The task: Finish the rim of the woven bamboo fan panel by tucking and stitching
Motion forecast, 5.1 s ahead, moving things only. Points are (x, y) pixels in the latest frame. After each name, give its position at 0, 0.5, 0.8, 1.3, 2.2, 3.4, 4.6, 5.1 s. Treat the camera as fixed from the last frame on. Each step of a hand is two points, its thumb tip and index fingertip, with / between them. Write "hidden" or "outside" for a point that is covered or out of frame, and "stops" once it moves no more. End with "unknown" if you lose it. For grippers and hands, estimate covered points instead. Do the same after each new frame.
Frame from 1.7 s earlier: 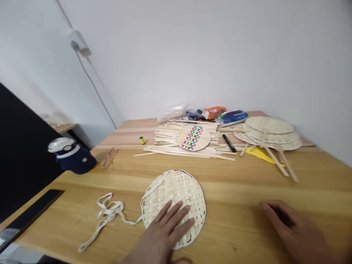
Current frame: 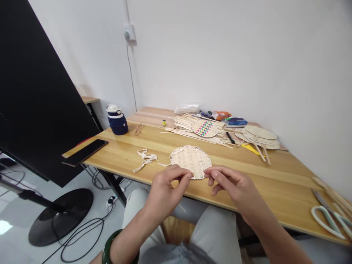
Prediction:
needle with thin yellow thread: (199, 175) (194, 176) (193, 177) (194, 179) (195, 187) (193, 193) (191, 201) (190, 198)
left hand: (191, 176)/(195, 181) (190, 176)/(193, 180) (190, 178)/(194, 182) (191, 179)/(195, 184) (190, 189)/(195, 189) (188, 190)/(193, 192) (194, 201)/(190, 206) (191, 197)/(189, 201)
right hand: (212, 170)/(205, 173) (202, 181)/(198, 172) (197, 179)/(194, 178) (199, 182)/(197, 188) (198, 187)/(198, 197) (198, 192)/(201, 199) (191, 204)/(192, 202) (193, 198)/(190, 202)

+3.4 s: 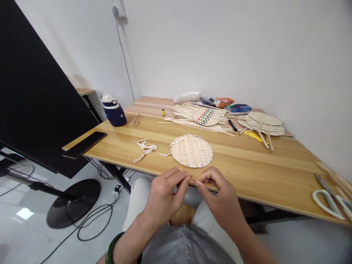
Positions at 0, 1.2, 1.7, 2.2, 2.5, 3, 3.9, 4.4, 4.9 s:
needle with thin yellow thread: (193, 180) (190, 188) (190, 186) (192, 186) (190, 184) (192, 184) (198, 187) (184, 180) (185, 186)
left hand: (188, 178)/(193, 180) (194, 189)/(190, 193) (191, 184)/(189, 188) (191, 185)/(192, 186) (184, 179)/(184, 182) (188, 178)/(195, 167) (193, 188)/(197, 195) (187, 185)/(190, 190) (188, 190)/(191, 196)
right hand: (198, 180)/(201, 186) (191, 191)/(192, 189) (193, 185)/(190, 189) (194, 184)/(195, 193) (197, 185)/(201, 195) (198, 179)/(200, 191) (202, 179)/(199, 178) unknown

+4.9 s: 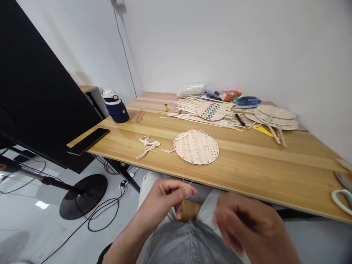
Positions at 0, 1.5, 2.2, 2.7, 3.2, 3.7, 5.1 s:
needle with thin yellow thread: (190, 184) (191, 184) (192, 191) (190, 190) (190, 189) (194, 193) (200, 193)
left hand: (194, 189)/(197, 195) (199, 193)/(204, 201) (191, 190)/(196, 197) (190, 188)/(195, 193) (190, 187)/(195, 192) (194, 190)/(196, 194) (193, 198)/(198, 202)

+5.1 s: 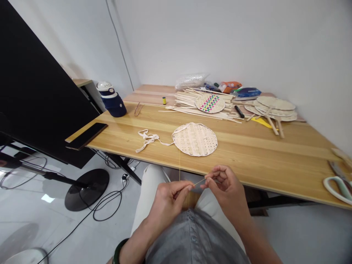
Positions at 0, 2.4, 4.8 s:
right hand: (206, 176)/(212, 173) (299, 143)/(299, 145) (281, 115)/(281, 118)

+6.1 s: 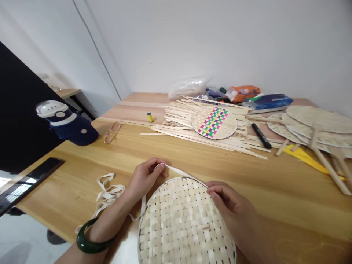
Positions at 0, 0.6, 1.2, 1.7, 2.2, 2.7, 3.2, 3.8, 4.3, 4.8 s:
round woven bamboo fan panel: (186, 226) (182, 225) (218, 254) hidden hidden hidden hidden hidden hidden hidden
white fabric binding strip: (114, 194) (112, 195) (111, 184) (119, 194) (70, 244) (81, 236) (82, 235) (81, 235) (83, 232) (88, 225)
left hand: (167, 164)/(167, 168) (166, 160)/(165, 165) (155, 167)/(162, 165) outside/(112, 245) unknown
right hand: (209, 192)/(207, 195) (206, 198)/(204, 206) (237, 200)/(234, 198) unknown

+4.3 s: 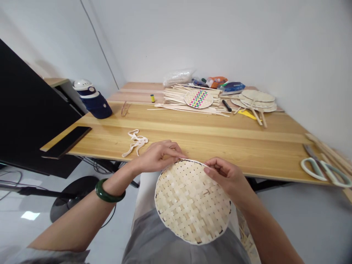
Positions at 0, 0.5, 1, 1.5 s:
left hand: (179, 158)/(189, 161) (176, 161)/(185, 161) (177, 159)/(183, 160) (196, 161)/(194, 163)

